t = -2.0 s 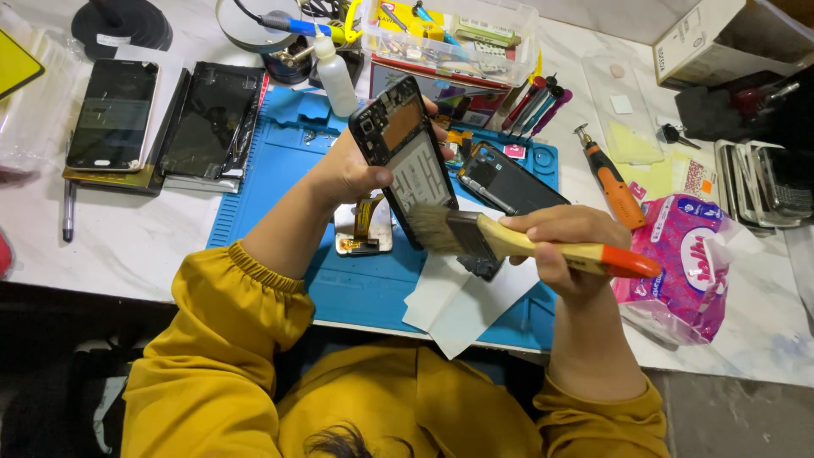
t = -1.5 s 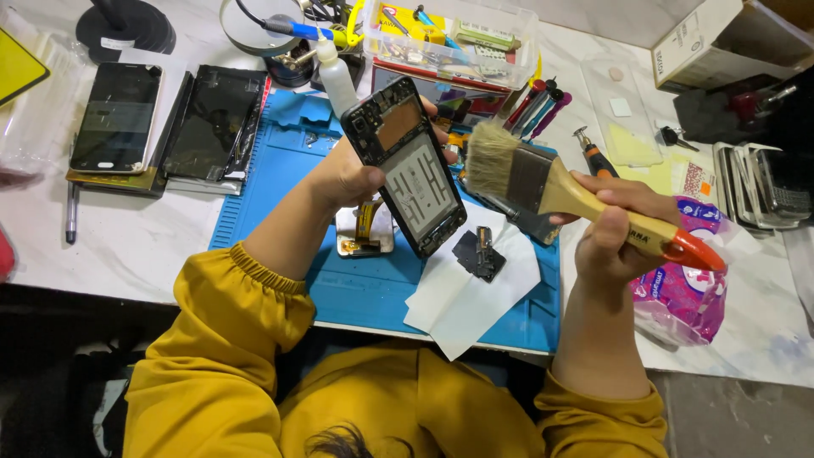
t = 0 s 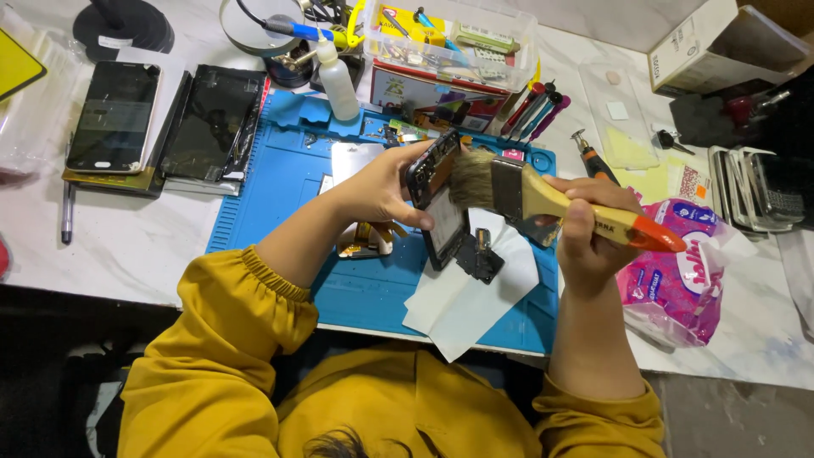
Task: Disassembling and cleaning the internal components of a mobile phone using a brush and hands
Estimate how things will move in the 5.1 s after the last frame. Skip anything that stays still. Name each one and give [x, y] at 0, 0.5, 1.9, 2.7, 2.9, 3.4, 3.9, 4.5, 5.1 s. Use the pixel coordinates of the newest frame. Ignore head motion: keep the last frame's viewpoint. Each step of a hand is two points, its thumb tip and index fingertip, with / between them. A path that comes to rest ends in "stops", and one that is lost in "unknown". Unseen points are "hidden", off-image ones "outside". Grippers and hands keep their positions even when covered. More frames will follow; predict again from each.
black phone mid-frame: [439, 198] [434, 194] [421, 166] [458, 234] [460, 234] [463, 236] [467, 235] [466, 240] [464, 242]
wooden paintbrush with orange tip: [560, 204] [565, 205] [587, 204] [584, 218] stops
left hand: [431, 223]/[464, 152] [426, 217]/[465, 146] [402, 173]/[446, 104] [440, 253]/[484, 200] [441, 263]/[483, 199] [446, 269]/[492, 200] [454, 277]/[497, 205] [450, 287]/[491, 223] [445, 284]/[498, 215]
right hand: [579, 197]/[577, 194] [588, 197]/[582, 197] [595, 181]/[599, 191] [501, 214]/[492, 184] [496, 211]/[495, 189] [490, 213]/[494, 196] [490, 212]/[496, 201] [483, 221]/[493, 210] [492, 219]/[497, 206]

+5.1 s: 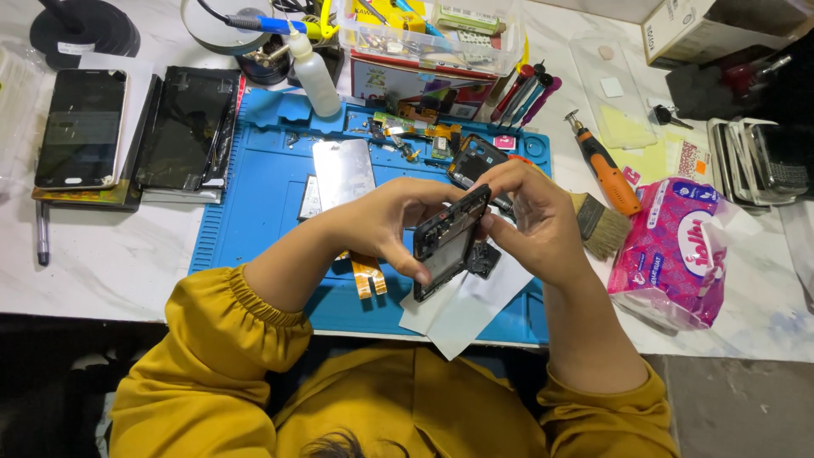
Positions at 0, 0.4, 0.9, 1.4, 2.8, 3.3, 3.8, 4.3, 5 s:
black phone mid-frame: [450, 240] [452, 240] [451, 235] [436, 208] [443, 197] [445, 197] [447, 197] [444, 198] [464, 186]
left hand: [431, 288]/[484, 211] [431, 286]/[476, 217] [434, 288]/[473, 215] [435, 245]/[463, 169] [438, 177]/[436, 151] [436, 174]/[434, 153] [437, 179]/[439, 153] [439, 176]/[434, 154] [429, 179]/[452, 133]
right hand: [478, 215]/[483, 200] [472, 217]/[482, 206] [466, 213]/[479, 203] [481, 201]/[477, 178] [460, 196]/[468, 196] [459, 196]/[466, 198] [461, 195]/[467, 197] [458, 197]/[466, 197] [484, 179]/[487, 177]

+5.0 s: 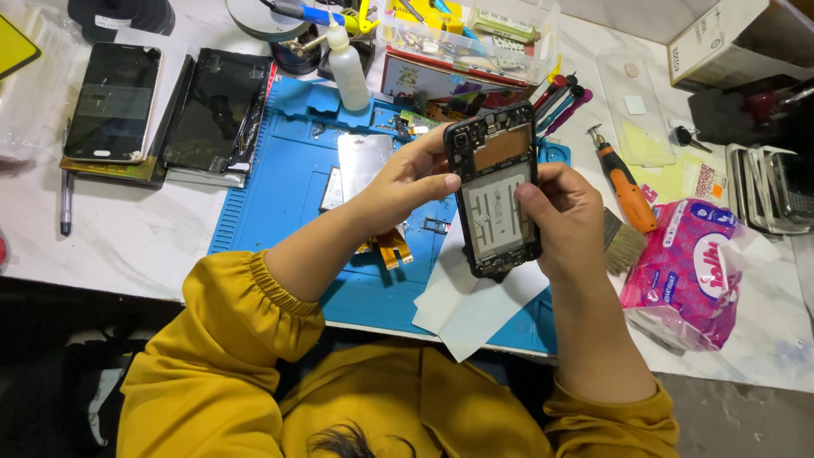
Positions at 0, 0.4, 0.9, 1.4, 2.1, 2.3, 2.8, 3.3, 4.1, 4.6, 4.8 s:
black phone mid-frame: [493, 190] [506, 182] [506, 178] [501, 182] [473, 186] [466, 194] [466, 194] [460, 200] [466, 189] [449, 177] [441, 172]
wooden paintbrush with orange tip: [608, 233] [608, 233] [608, 233] [608, 233] [608, 233] [608, 233] [608, 233] [608, 233] [608, 233] [576, 206] [577, 209]
left hand: [463, 180]/[487, 136] [464, 173]/[472, 162] [470, 171]/[462, 165] [435, 130]/[461, 160] [479, 180]/[457, 110] [485, 184]/[461, 122] [473, 177]/[454, 143] [472, 177]/[447, 145] [427, 129]/[501, 145] [398, 116]/[482, 128] [392, 111]/[481, 120]
right hand: [513, 185]/[515, 183] [527, 180]/[532, 179] [525, 178]/[531, 179] [521, 179]/[527, 180] [492, 192]/[502, 192] [482, 193]/[489, 197] [481, 196]/[488, 200] [474, 202]/[482, 211] [499, 176]/[491, 178] [559, 203]/[569, 170] [570, 209]/[569, 187]

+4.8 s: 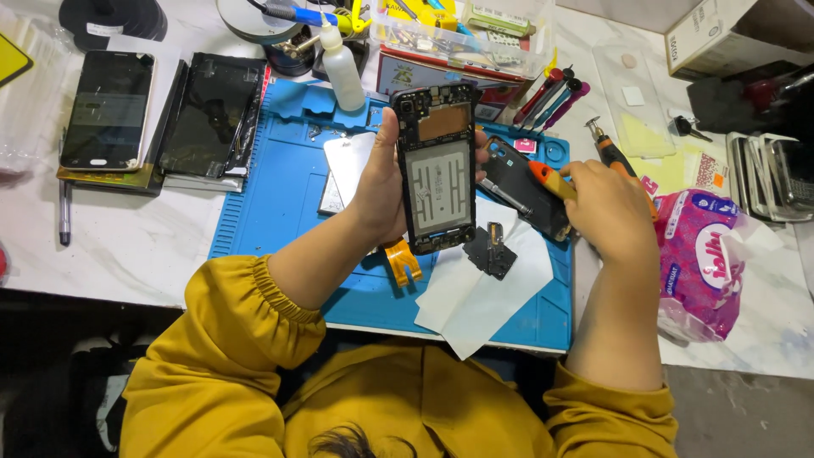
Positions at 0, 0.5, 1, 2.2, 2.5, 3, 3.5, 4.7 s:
black phone mid-frame: [436, 169] [422, 151] [429, 155] [418, 152] [414, 150] [412, 147] [420, 160] [438, 173]
wooden paintbrush with orange tip: [575, 202] [649, 193] [538, 208] [553, 188] [556, 182] [523, 195] [512, 200] [547, 227]
left hand: [384, 109]/[475, 115] [385, 136]/[430, 82] [392, 159]/[434, 93] [377, 187]/[418, 91] [371, 183]/[413, 87] [365, 179]/[409, 84] [368, 195]/[418, 97] [389, 167]/[454, 125]
right hand: [569, 201]/[567, 179] [677, 176]/[684, 185] [531, 194]/[543, 196] [586, 169]/[584, 176] [592, 162]/[583, 168] [550, 161]/[544, 172] [535, 166]/[532, 180] [548, 203]/[557, 214]

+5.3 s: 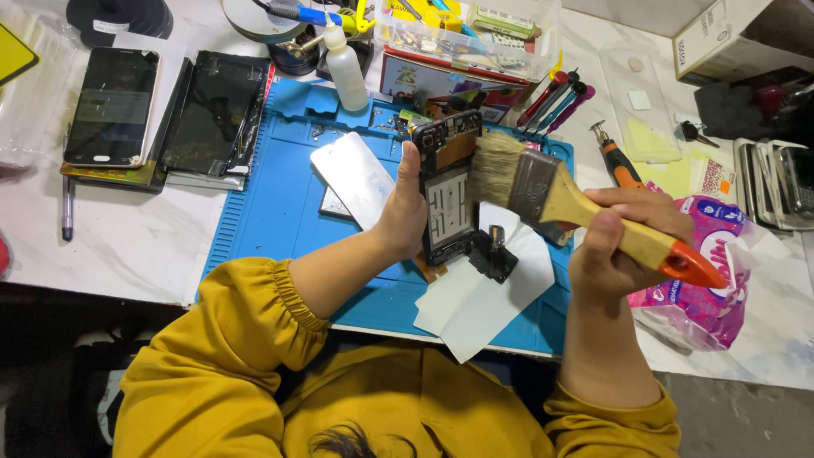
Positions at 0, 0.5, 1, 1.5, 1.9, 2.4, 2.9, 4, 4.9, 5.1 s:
black phone mid-frame: [449, 186] [454, 203] [458, 198] [452, 195] [448, 191] [448, 187] [442, 175] [425, 163] [434, 165] [447, 177]
wooden paintbrush with orange tip: [591, 214] [602, 210] [619, 208] [573, 226] [567, 225] [580, 224] [536, 245] [524, 260] [577, 238] [544, 231]
left hand: [402, 148]/[434, 141] [427, 161]/[488, 174] [426, 160]/[487, 176] [423, 155]/[482, 165] [413, 150]/[479, 151] [411, 158]/[480, 151] [391, 142]/[474, 147] [363, 121]/[455, 121] [389, 168]/[450, 120] [386, 188]/[463, 130]
right hand: [612, 207]/[631, 212] [625, 201]/[640, 208] [655, 206]/[666, 213] [590, 226]/[603, 227] [572, 229]/[598, 228] [588, 235]/[608, 232] [543, 243]/[544, 236] [519, 250]/[526, 258] [588, 224]/[586, 227] [539, 218]/[544, 232]

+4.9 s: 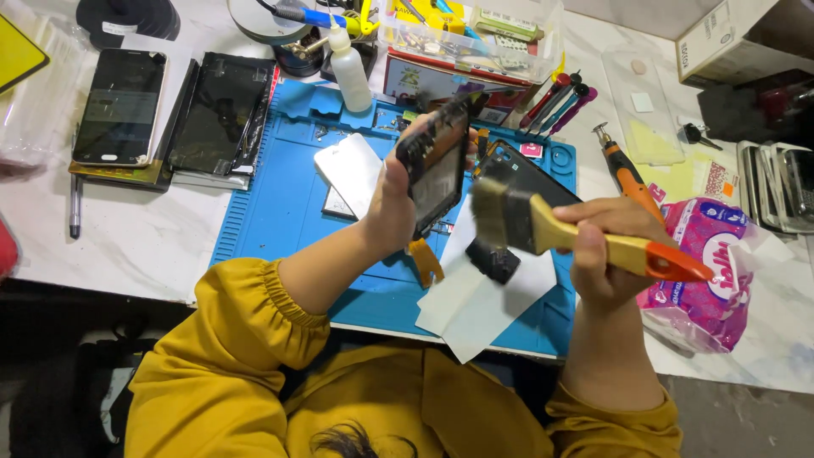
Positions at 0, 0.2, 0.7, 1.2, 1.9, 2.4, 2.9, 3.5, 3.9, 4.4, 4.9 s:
black phone mid-frame: [436, 163] [449, 175] [437, 165] [422, 162] [416, 156] [430, 167] [446, 170] [449, 178] [422, 151] [445, 156] [482, 126]
wooden paintbrush with orange tip: [579, 237] [545, 230] [550, 252] [530, 254] [552, 228] [589, 233] [590, 227] [564, 224] [564, 231] [521, 225] [572, 210]
left hand: [392, 166]/[452, 119] [389, 186]/[466, 129] [383, 185]/[462, 120] [368, 164]/[444, 119] [361, 136]/[449, 111] [378, 129]/[465, 131] [413, 137]/[462, 131] [413, 139]/[479, 140] [377, 117]/[446, 110] [405, 125]/[418, 93] [445, 146]/[442, 87]
right hand: [589, 223]/[588, 226] [541, 217]/[545, 231] [555, 244]/[556, 247] [527, 253]/[532, 250] [565, 215]/[568, 221] [623, 226]/[621, 230] [612, 223]/[616, 222] [573, 225]/[579, 222] [563, 211]/[565, 220] [475, 230]/[479, 199] [540, 178]/[541, 170]

